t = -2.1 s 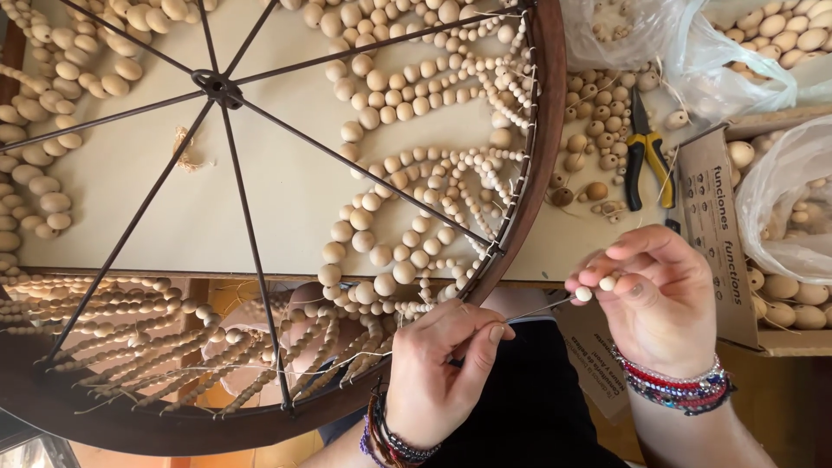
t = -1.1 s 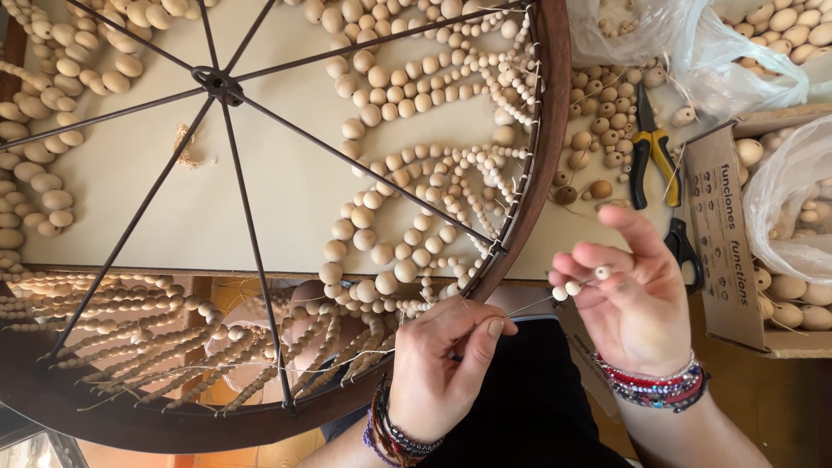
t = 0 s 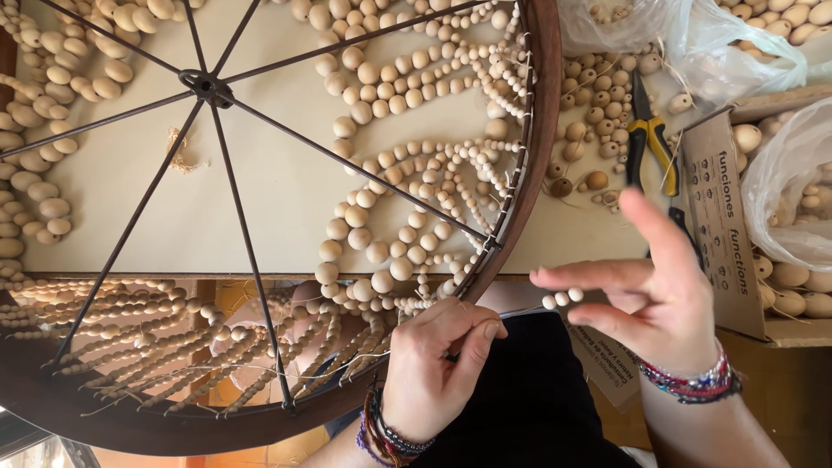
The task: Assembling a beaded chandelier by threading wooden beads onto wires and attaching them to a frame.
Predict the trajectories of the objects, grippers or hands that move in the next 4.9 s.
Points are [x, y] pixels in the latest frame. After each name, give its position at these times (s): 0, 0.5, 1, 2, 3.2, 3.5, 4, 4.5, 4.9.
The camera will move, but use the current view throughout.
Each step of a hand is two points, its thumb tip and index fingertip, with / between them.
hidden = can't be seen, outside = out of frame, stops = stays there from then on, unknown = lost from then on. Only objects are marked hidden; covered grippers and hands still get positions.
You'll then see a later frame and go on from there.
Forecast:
long metal needle with thread: [533, 309] [569, 310] [574, 319] [523, 274] [530, 315] [517, 329] [543, 327] [569, 299] [564, 297]
few small wooden beads: [562, 299] [532, 323] hidden hidden hidden hidden hidden hidden hidden
small wooden bead: hidden hidden hidden hidden [553, 312] [495, 333] hidden hidden hidden
left hand: [493, 323]/[503, 333] [525, 329]/[530, 327] [537, 334]/[526, 354] [492, 293]/[502, 302] [507, 320]/[517, 323] [531, 345]/[523, 314] [537, 334]/[529, 313] [540, 314]/[544, 321] [541, 309]/[543, 315]
right hand: [576, 315]/[623, 199] [550, 320]/[536, 315] [562, 322]/[551, 320] [632, 167]/[628, 156] [556, 322]/[554, 299] [541, 328]/[542, 318] [558, 322]/[558, 321] [740, 275]/[741, 256] [808, 202]/[803, 193]

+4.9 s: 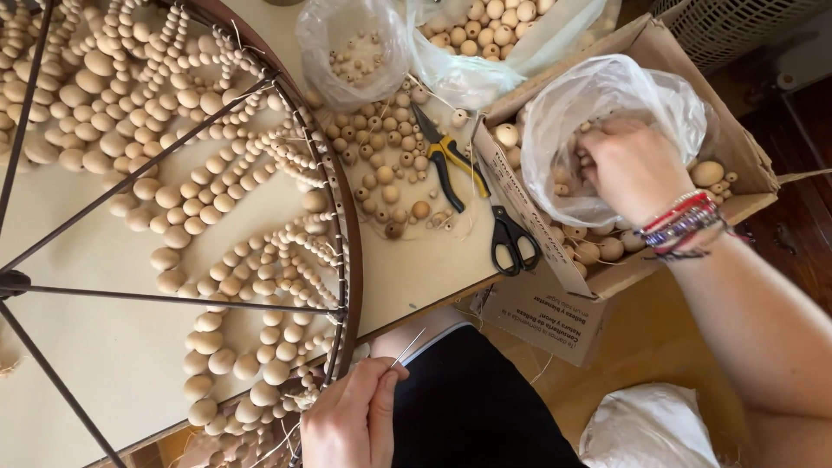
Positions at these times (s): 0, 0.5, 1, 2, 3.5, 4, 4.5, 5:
long metal needle with thread: [408, 347] [412, 346] [413, 347] [415, 350] [406, 351] [356, 404] [341, 422] [357, 401]
few medium wooden beads: hidden hidden hidden hidden [510, 283] [400, 356] [384, 385] [394, 361]
left hand: [387, 372]/[398, 372] [389, 371]/[402, 371] [391, 372]/[401, 368] [392, 372]/[404, 375] [384, 378]/[396, 374] [331, 430]/[349, 422] [320, 441]/[332, 432] [338, 434]/[337, 424]
right hand: [587, 163]/[581, 156] [580, 139]/[573, 122] [579, 138]/[577, 129] [563, 212]/[561, 196] [508, 291]/[498, 271] [395, 352]/[387, 347] [380, 389]/[376, 384] [382, 371]/[372, 369]

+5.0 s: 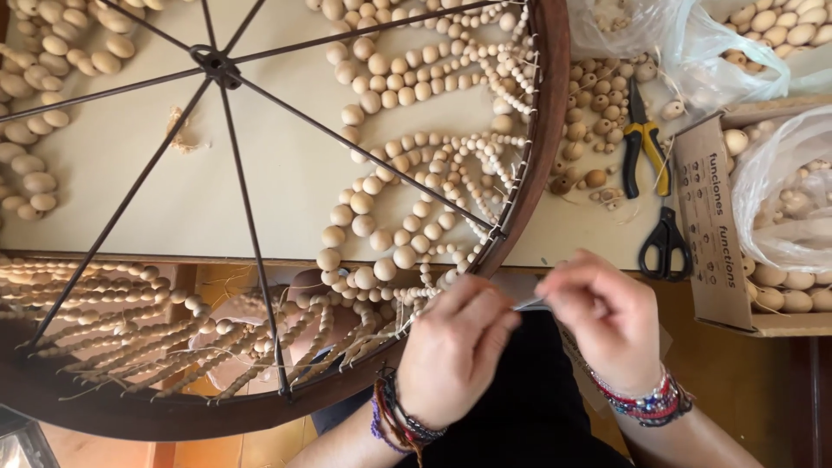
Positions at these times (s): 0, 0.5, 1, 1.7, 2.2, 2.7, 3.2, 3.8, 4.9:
long metal needle with thread: [528, 304] [544, 292] [540, 295] [524, 287] [530, 306] [529, 309] [531, 294] [535, 297] [527, 301]
few medium wooden beads: [564, 290] [569, 278] [568, 279] [563, 269] [568, 297] [559, 309] [512, 298] [538, 296] [521, 301]
left hand: [519, 319]/[506, 314] [505, 308]/[518, 313] [511, 310]/[518, 313] [498, 304]/[503, 313] [506, 310]/[508, 308] [505, 311]/[503, 309] [502, 301]/[504, 304] [503, 305]/[505, 310] [506, 306]/[505, 309]
right hand: [555, 291]/[541, 287] [579, 266]/[553, 279] [572, 282]/[563, 280] [576, 278]/[553, 256] [566, 306]/[592, 212] [557, 322]/[568, 235] [575, 281]/[553, 232] [568, 299]/[599, 196] [543, 299]/[543, 289]

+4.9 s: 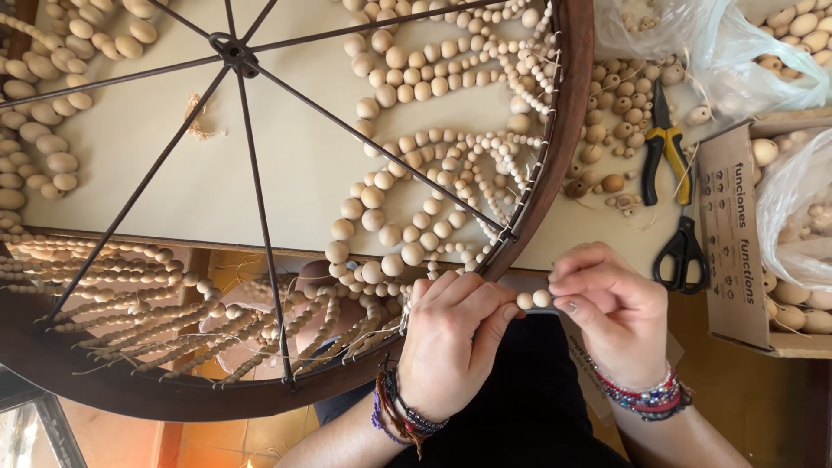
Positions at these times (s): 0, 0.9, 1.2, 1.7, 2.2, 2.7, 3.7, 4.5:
long metal needle with thread: [539, 300] [536, 271] [522, 260] [538, 276] [535, 292] [545, 289] [537, 273] [550, 294]
large round wooden bead: [591, 153] hidden hidden [594, 255] [562, 283] hidden hidden hidden
large round wooden bead: hidden hidden hidden [596, 130] [596, 130] [596, 130] [648, 179] hidden
left hand: [518, 305]/[517, 307] [502, 281]/[502, 282] [486, 274]/[490, 275] [505, 285]/[505, 289] [513, 295]/[511, 299] [516, 293]/[507, 301] [505, 287]/[507, 291] [524, 308]/[525, 299]
right hand: [555, 300]/[557, 289] [587, 177]/[598, 169] [595, 169]/[596, 155] [604, 272]/[600, 240] [567, 296]/[568, 269] [538, 290]/[534, 287] [654, 196]/[653, 159] [560, 291]/[555, 286]

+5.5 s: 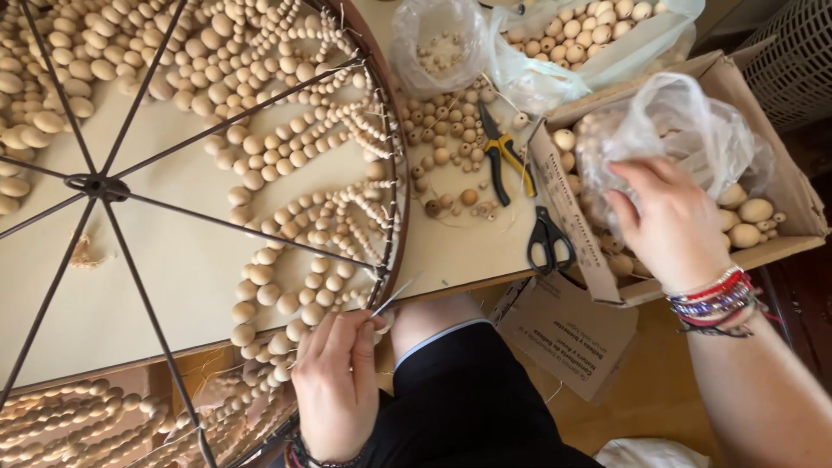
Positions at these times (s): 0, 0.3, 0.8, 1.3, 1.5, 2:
long metal needle with thread: [394, 298] [405, 292] [425, 282] [428, 284] [429, 284] [407, 285]
translucent white plastic bag of beads: [670, 146] [673, 150] [681, 151] [686, 157] [688, 161] [673, 156]
handful of large oval wooden beads: hidden hidden hidden hidden [591, 210] [619, 163]
left hand: [364, 327]/[376, 326] [380, 314]/[392, 315] [390, 314]/[397, 320] [389, 314]/[398, 320] [391, 314]/[398, 320] [373, 315]/[382, 320]
right hand: [608, 189]/[606, 171] [563, 155]/[548, 139] [580, 184]/[573, 165] [610, 233]/[578, 194] [608, 223]/[573, 188] [605, 194]/[592, 160]

